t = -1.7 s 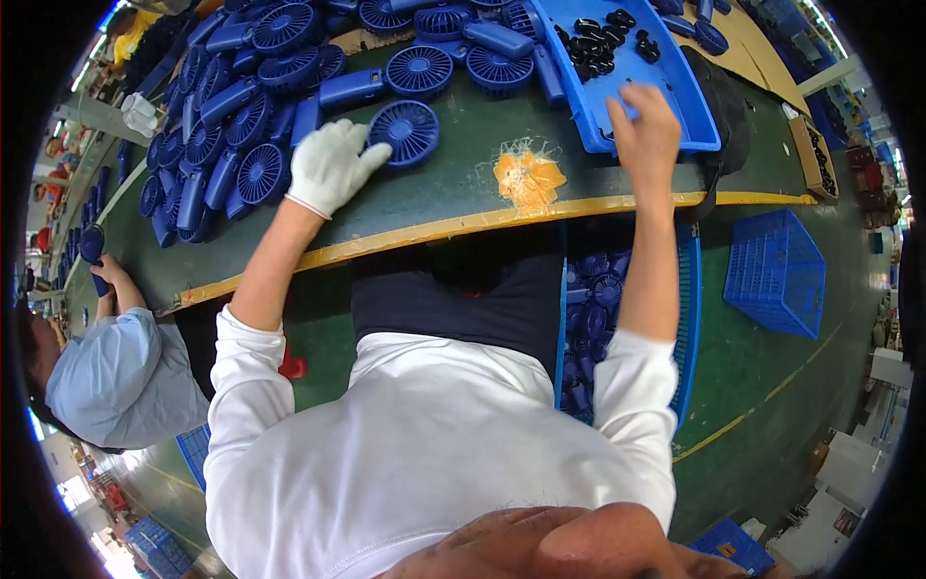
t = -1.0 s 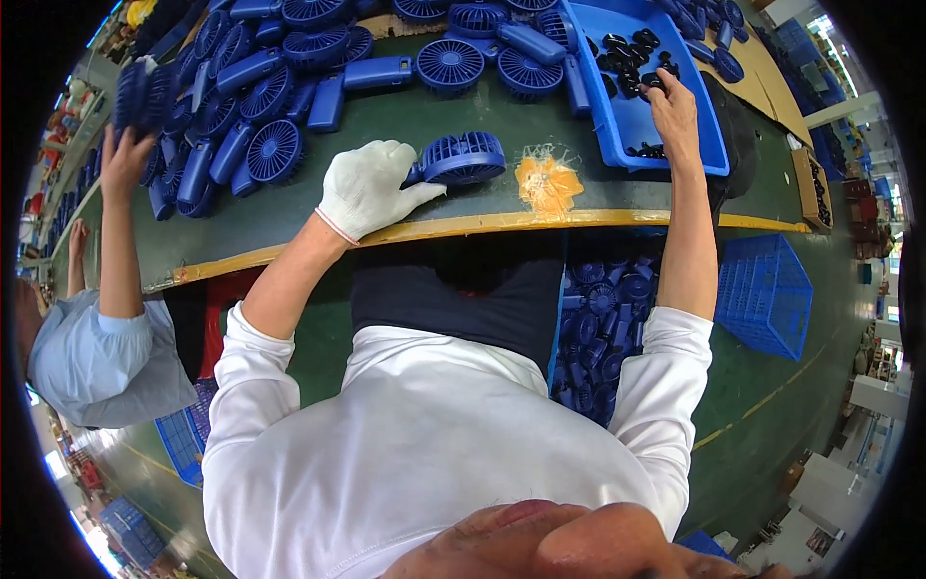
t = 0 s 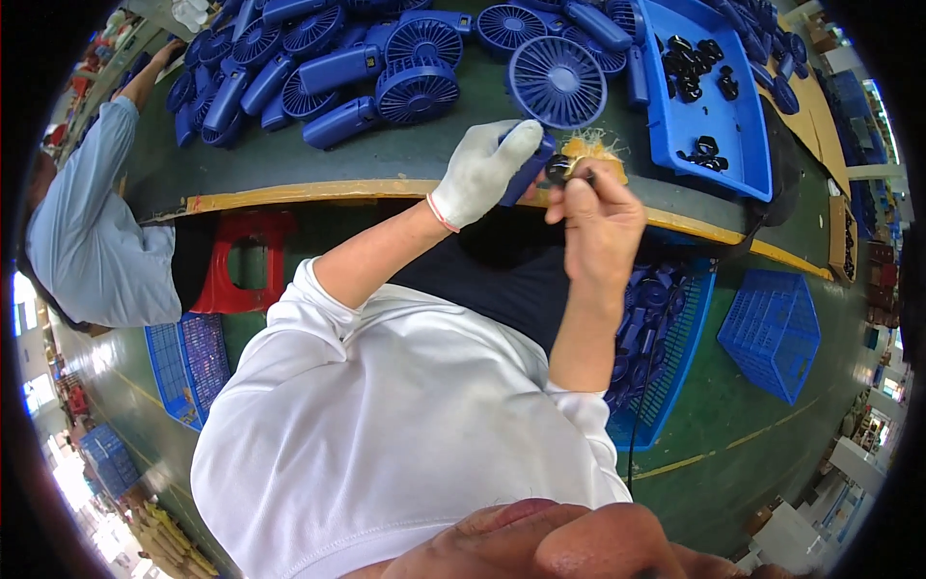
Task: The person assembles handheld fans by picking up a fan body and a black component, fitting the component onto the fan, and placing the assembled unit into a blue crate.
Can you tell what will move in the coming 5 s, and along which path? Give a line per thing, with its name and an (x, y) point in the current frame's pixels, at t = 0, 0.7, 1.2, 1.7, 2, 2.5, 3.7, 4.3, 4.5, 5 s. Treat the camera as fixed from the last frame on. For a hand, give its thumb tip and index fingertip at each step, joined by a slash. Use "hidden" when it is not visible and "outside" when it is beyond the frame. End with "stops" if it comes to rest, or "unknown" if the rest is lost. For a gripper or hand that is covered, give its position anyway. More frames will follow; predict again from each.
blue handheld fan: (544, 116) (567, 161) (609, 285) hidden hidden hidden hidden hidden hidden hidden
blue handheld fan: (388, 104) (388, 104) (388, 104) (392, 94) (414, 119) (413, 120) (469, 155) (585, 223) (602, 291) (627, 301)
blue handheld fan: (394, 55) (394, 55) (394, 55) (394, 55) (394, 55) (394, 55) (394, 55) (394, 55) (394, 55) (437, 81)
small black clip: hidden hidden hidden hidden hidden (697, 99) (498, 190) hidden hidden hidden
left hand: (537, 136)/(542, 157) (551, 164)/(551, 201) (565, 272)/(566, 265) (371, 116)/(362, 84) (404, 134)/(388, 97) (401, 138)/(381, 115) (480, 193)/(475, 191) (546, 207)/(556, 240) (506, 205)/(505, 195) (428, 108)/(410, 67)
right hand: (567, 176)/(570, 166) (595, 176)/(542, 172) (577, 285)/(597, 267) (590, 337)/(594, 343) (690, 125)/(698, 133) (687, 110)/(703, 89) (511, 191)/(486, 209) (541, 229)/(558, 204) (569, 291)/(587, 277) (606, 313)/(617, 308)

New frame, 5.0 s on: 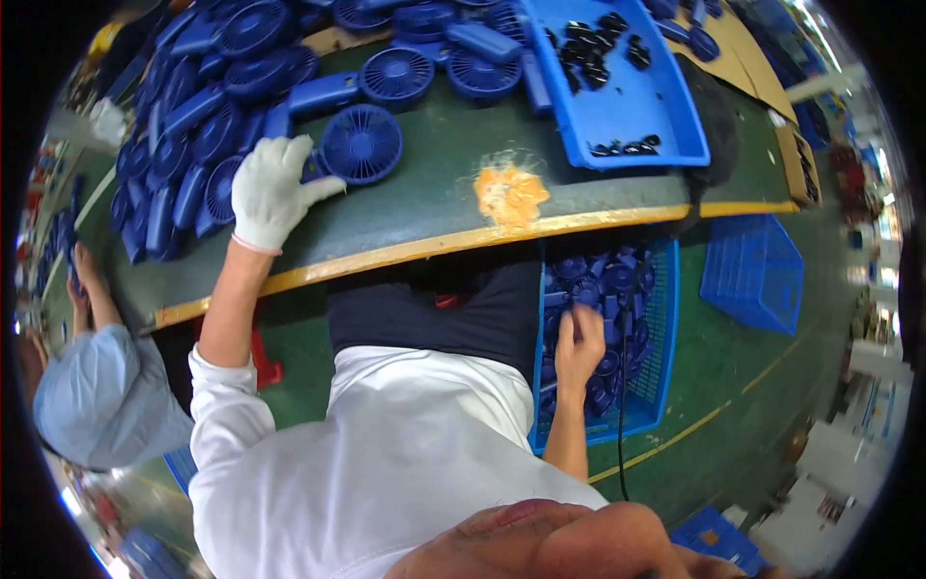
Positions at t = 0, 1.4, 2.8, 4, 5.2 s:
blue handheld fan: (336, 153) (416, 175) (565, 320) hidden hidden
blue handheld fan: hidden hidden (316, 181) (368, 207) (367, 212)
left hand: (335, 182)/(307, 148) (412, 203)/(433, 207) (343, 228)/(341, 202) (361, 221)/(343, 192) (359, 227)/(342, 205)
right hand: (567, 318)/(576, 311) (469, 258)/(475, 230) (544, 324)/(549, 313) (560, 61)/(561, 51) (551, 106)/(538, 91)

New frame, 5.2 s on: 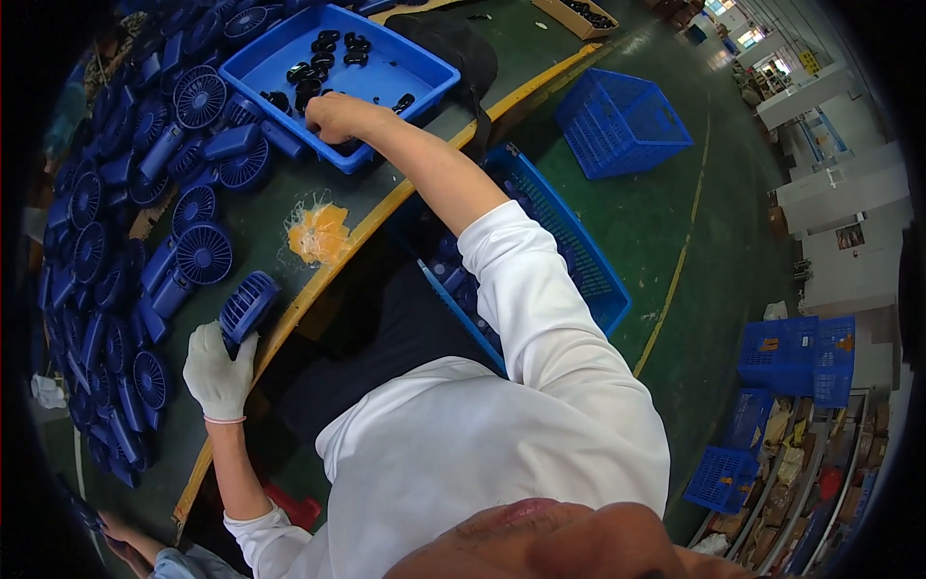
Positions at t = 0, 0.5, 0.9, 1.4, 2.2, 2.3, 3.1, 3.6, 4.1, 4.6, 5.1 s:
blue handheld fan: (242, 321) (241, 321) (177, 328) (216, 326) (291, 284) (293, 287) (512, 317) hidden hidden hidden hidden
blue handheld fan: (191, 269) (191, 269) (191, 269) (191, 269) (191, 269) (191, 269) (205, 270) (270, 269) (246, 269) (203, 319) (249, 331)
small black clip: hidden (317, 108) (237, 242) (261, 266) (296, 298) (297, 301) hidden hidden hidden hidden hidden
small black clip: hidden hidden hidden hidden hidden hidden hidden hidden (305, 277) (278, 337) hidden
left hand: (244, 337)/(221, 329) (244, 336)/(222, 332) (189, 340)/(196, 321) (214, 371)/(226, 341) (257, 296)/(313, 310) (259, 297)/(313, 312) (218, 286)/(186, 276) (278, 288)/(248, 281) (249, 284)/(233, 280) (206, 362)/(236, 321) (254, 356)/(258, 333)
right hand: (323, 137)/(309, 134) (327, 113)/(310, 108) (247, 246)/(238, 244) (243, 377)/(241, 364) (299, 262)/(291, 307) (297, 267)/(290, 308) (502, 322)/(510, 314) (339, 93)/(337, 89) (299, 287)/(301, 269) (280, 363)/(275, 332) (288, 349)/(287, 344)

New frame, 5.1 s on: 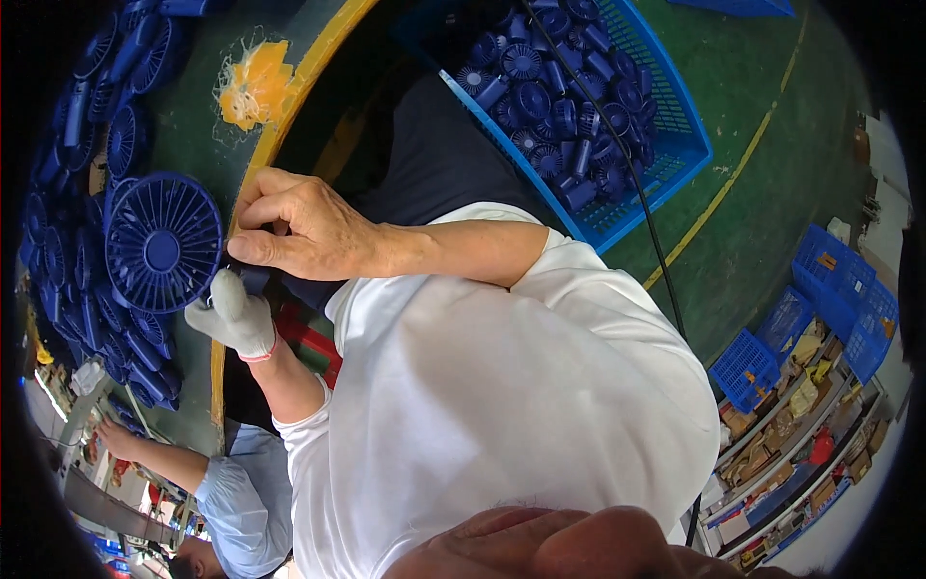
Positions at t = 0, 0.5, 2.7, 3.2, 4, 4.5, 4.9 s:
blue handheld fan: (188, 258) (386, 150) hidden hidden hidden hidden hidden
blue handheld fan: hidden (201, 245) (162, 261) (235, 224) (303, 192) (369, 148) (348, 161)
small black clip: hidden hidden (274, 193) (279, 271) (308, 225) (332, 206) (355, 189)
left hand: (204, 283)/(206, 248) (349, 176)/(391, 182) (185, 262)/(191, 240) (248, 258)/(260, 215) (292, 217)/(322, 206) (330, 176)/(377, 177) (308, 185)/(357, 163)
right hand: (231, 267)/(242, 245) (354, 195)/(357, 174) (291, 219)/(293, 199) (290, 310)/(276, 281) (299, 222)/(312, 227) (357, 184)/(356, 186) (353, 213)/(323, 173)

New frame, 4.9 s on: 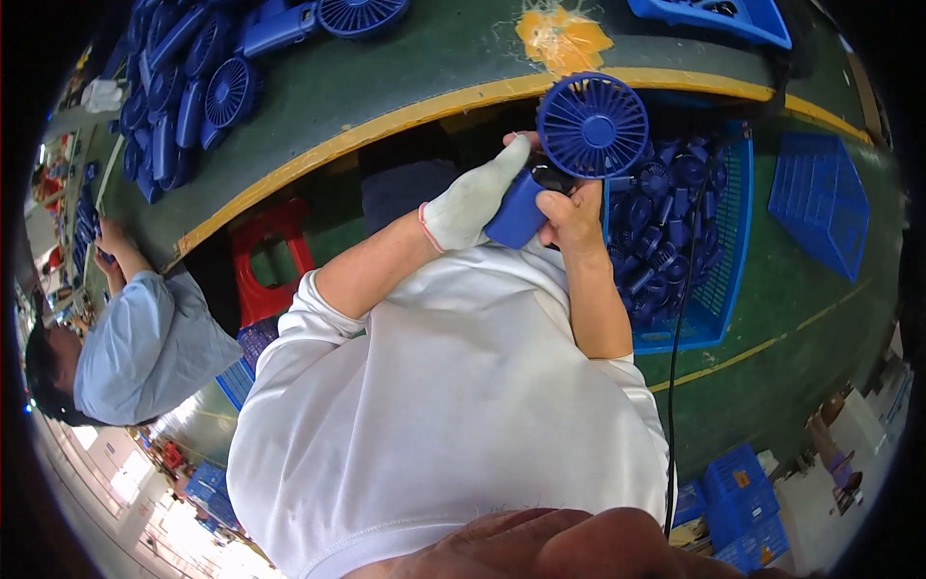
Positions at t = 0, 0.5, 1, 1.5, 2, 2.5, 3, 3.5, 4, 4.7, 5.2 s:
blue handheld fan: (567, 156) (605, 163) (656, 238) hidden hidden hidden hidden hidden hidden hidden hidden
blue handheld fan: (327, 17) (327, 17) (362, 8) (399, 31) (391, 32) outside (473, 37) (511, 63) (567, 150) hidden hidden
blue handheld fan: hidden hidden hidden hidden hidden hidden (397, 48) (397, 48) (397, 48) (434, 37) (482, 57)
small black clip: hidden hidden hidden hidden (647, 20) (587, 92) (460, 75) (501, 84) hidden hidden hidden
left hand: (532, 141)/(564, 162) (557, 208)/(547, 156) (363, 18)/outside (401, 42)/(369, 11) (383, 43)/(362, 28) (402, 19)/(431, 12) (491, 83)/(468, 82) (466, 49)/(506, 124) (524, 162)/(531, 153) (394, 58)/(377, 38) (479, 85)/(440, 47)
right hand: (539, 193)/(527, 141) (599, 165)/(580, 146) (660, 245)/(658, 244) outside (641, 30)/(648, 19) (568, 100)/(584, 81) (510, 67)/(482, 89) (551, 56)/(489, 82) (564, 181)/(586, 151) (637, 163)/(649, 159) outside

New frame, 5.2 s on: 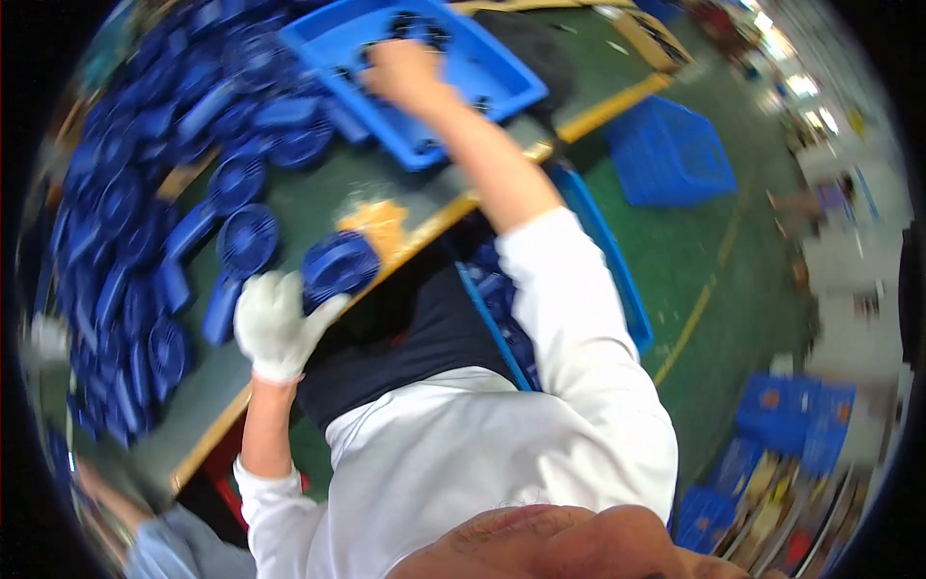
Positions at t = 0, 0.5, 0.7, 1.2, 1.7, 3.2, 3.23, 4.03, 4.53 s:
blue handheld fan: (327, 278) (330, 282) (329, 285) (321, 282) (240, 285) (374, 297) (377, 297) (413, 301) (528, 333)
small black clip: hidden hidden hidden (403, 72) (328, 276) (380, 309) (383, 309) (404, 316) hidden
left hand: (336, 297)/(298, 283) (326, 298)/(292, 280) (324, 301)/(294, 281) (315, 302)/(288, 287) (240, 305)/(266, 293) (338, 301)/(394, 324) (341, 302)/(396, 326) (430, 355)/(423, 346) (295, 344)/(288, 323)
right hand: (376, 78)/(384, 72) (358, 94)/(357, 85) (364, 89)/(356, 75) (414, 82)/(396, 70) (328, 279)/(337, 276) (395, 274)/(364, 317) (396, 274)/(364, 317) (415, 305)/(387, 315) (530, 318)/(516, 332)

